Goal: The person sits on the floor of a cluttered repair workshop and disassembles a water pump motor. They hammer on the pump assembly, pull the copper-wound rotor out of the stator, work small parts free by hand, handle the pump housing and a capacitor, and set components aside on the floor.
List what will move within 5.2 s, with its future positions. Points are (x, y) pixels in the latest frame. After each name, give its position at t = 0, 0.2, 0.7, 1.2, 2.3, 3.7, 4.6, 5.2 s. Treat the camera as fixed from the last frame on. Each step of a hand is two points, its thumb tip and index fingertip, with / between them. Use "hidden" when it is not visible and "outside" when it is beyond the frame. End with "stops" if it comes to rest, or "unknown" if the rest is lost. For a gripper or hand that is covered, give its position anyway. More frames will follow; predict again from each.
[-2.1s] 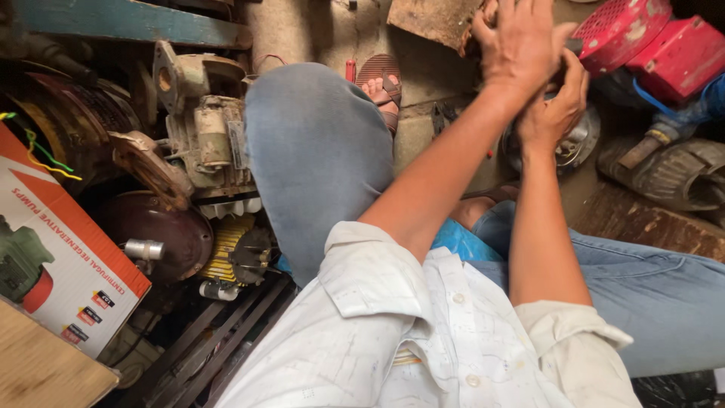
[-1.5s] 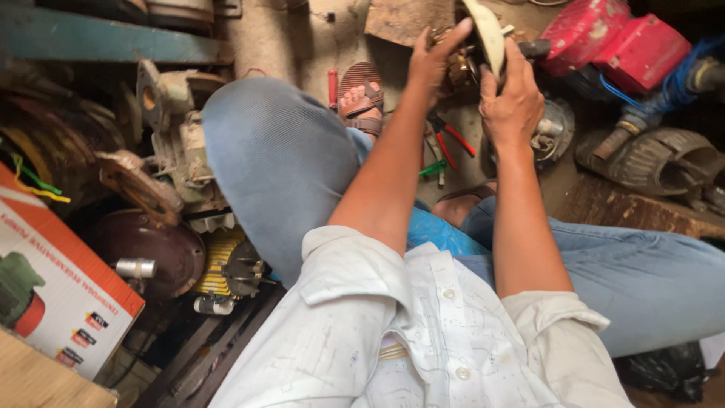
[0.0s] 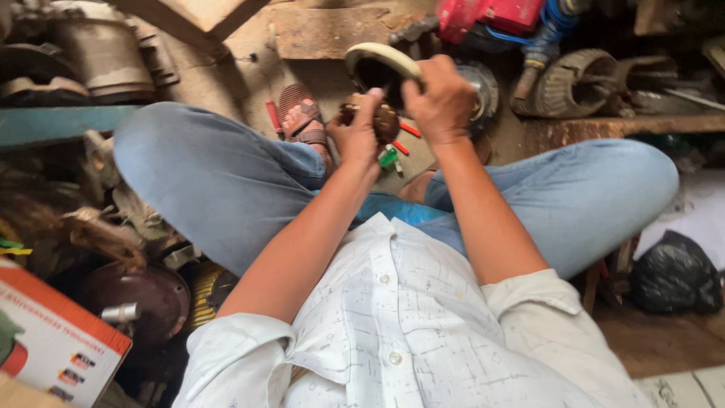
cream round motor housing cover: (383, 68) (405, 64) (458, 106) (711, 41) (393, 105) stops
copper-wound rotor with steel shaft: (375, 120) (382, 129) (404, 136) (432, 145) (412, 153) (434, 104) (534, 101) (537, 103)
left hand: (373, 94)/(356, 103) (371, 104)/(368, 100) (383, 120)/(425, 114) (379, 112)/(470, 113) (351, 98)/(459, 103) (382, 74)/(457, 70) (466, 93)/(485, 86) (485, 122)/(495, 88)
right hand: (409, 83)/(414, 75) (419, 85)/(437, 83) (458, 169)/(471, 176) (644, 85)/(692, 85) (396, 128)/(413, 113) (493, 124)/(504, 129) (555, 98)/(503, 78) (554, 104)/(507, 82)

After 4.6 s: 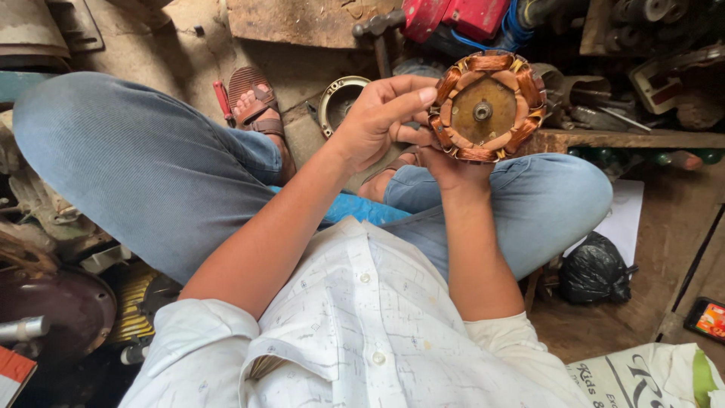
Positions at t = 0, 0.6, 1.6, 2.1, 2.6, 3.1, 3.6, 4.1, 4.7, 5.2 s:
copper-wound rotor with steel shaft: (486, 109) (489, 110) (466, 125) (445, 157) (432, 163) (443, 129) (429, 148) (399, 89) (403, 101) (404, 99)
left hand: (426, 95)/(443, 90) (443, 126)/(453, 93) (420, 122)/(435, 99) (419, 125)/(449, 98) (387, 133)/(454, 137) (376, 138)/(428, 50) (379, 154)/(436, 100) (405, 141)/(391, 23) (417, 162)/(388, 34) (416, 160)/(399, 42)
right hand: (503, 108)/(458, 83) (502, 113)/(461, 88) (483, 108)/(455, 107) (522, 141)/(493, 153) (461, 194)/(477, 175) (486, 135)/(474, 126) (468, 144)/(453, 130) (426, 122)/(434, 115) (416, 118)/(426, 105) (426, 119)/(432, 108)

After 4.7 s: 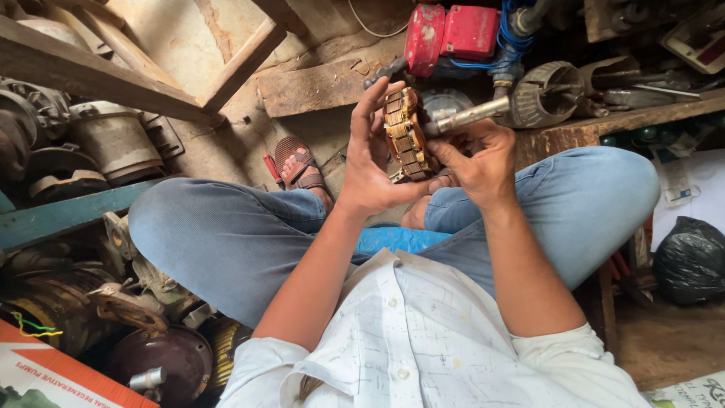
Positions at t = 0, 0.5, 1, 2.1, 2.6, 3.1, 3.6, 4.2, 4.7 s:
copper-wound rotor with steel shaft: (412, 134) (412, 132) (417, 129) (499, 157) (490, 152) (450, 151) (413, 132) (412, 132) (406, 131)
left hand: (436, 186)/(381, 85) (435, 184)/(395, 87) (437, 179)/(388, 87) (437, 166)/(441, 125) (436, 180)/(441, 129) (447, 211)/(415, 102) (380, 146)/(409, 102) (377, 137)/(415, 120) (366, 135)/(415, 112)
right hand: (432, 145)/(438, 131) (438, 144)/(442, 133) (452, 129)/(444, 118) (509, 124)/(460, 130) (501, 121)/(461, 143) (533, 110)/(491, 150) (422, 172)/(446, 135) (418, 159)/(437, 127) (414, 162)/(433, 135)

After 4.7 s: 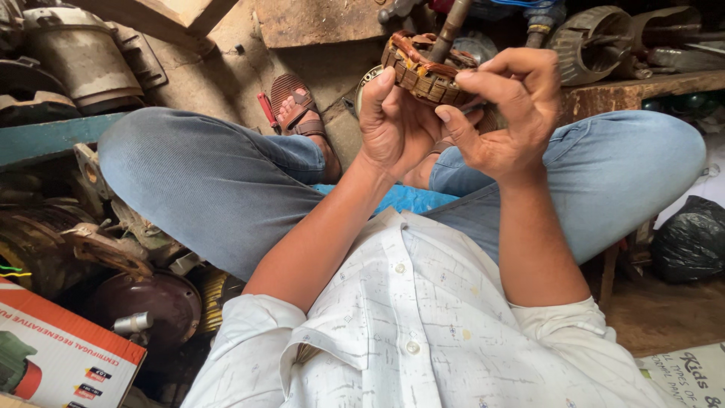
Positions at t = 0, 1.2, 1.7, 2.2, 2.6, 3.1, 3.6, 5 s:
copper-wound rotor with steel shaft: (431, 70) (422, 108) (439, 95) (443, 98) (409, 99) (397, 117) (388, 120) (426, 97)
left hand: (383, 71)/(442, 48) (354, 94)/(448, 54) (392, 117)/(454, 31) (399, 122)/(458, 34) (350, 69)/(446, 45) (352, 69)/(448, 86) (432, 110)/(479, 127) (370, 52)/(455, 55)
right hand: (437, 108)/(465, 76) (480, 136)/(480, 105) (452, 124)/(470, 99) (465, 112)/(485, 91) (520, 111)/(523, 89) (497, 106)/(502, 95) (487, 108)/(494, 104) (498, 90)/(504, 83)

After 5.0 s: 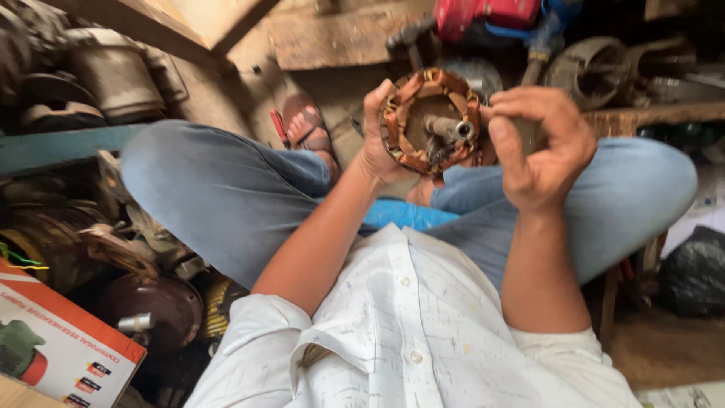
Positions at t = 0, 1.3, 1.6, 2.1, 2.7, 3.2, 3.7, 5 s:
copper-wound rotor with steel shaft: (431, 121) (456, 108) (449, 114) (436, 110) (435, 110) (443, 119) (449, 120) (473, 130)
left hand: (379, 79)/(459, 84) (423, 120)/(465, 58) (413, 103)/(456, 92) (391, 97)/(445, 86) (391, 102)/(449, 88) (394, 114)/(464, 86) (409, 123)/(469, 86) (444, 125)/(490, 101)
right hand: (497, 118)/(502, 111) (512, 79)/(493, 82) (514, 85)/(506, 69) (485, 107)/(488, 87) (447, 145)/(461, 107) (436, 158)/(452, 119) (454, 134)/(473, 130) (489, 139)/(487, 136)

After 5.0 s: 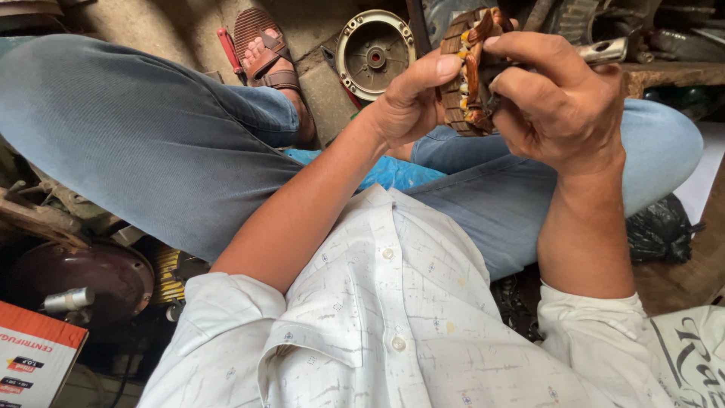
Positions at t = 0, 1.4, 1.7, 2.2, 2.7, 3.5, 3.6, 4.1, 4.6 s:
copper-wound rotor with steel shaft: (480, 73) (474, 63) (477, 55) (467, 46) (458, 35) (442, 40) (444, 39) (443, 46) (455, 58)
left hand: (447, 64)/(498, 37) (459, 130)/outside (464, 117)/outside (447, 96)/outside (443, 84)/outside (429, 98)/outside (431, 95)/outside (414, 77)/outside (419, 69)/(461, 27)
right hand: (500, 85)/(503, 83) (490, 117)/(538, 97) (532, 95)/(560, 96) (526, 78)/(545, 79) (515, 76)/(544, 61) (482, 79)/(519, 70) (482, 80)/(518, 71) (497, 76)/(522, 72) (511, 75)/(534, 84)

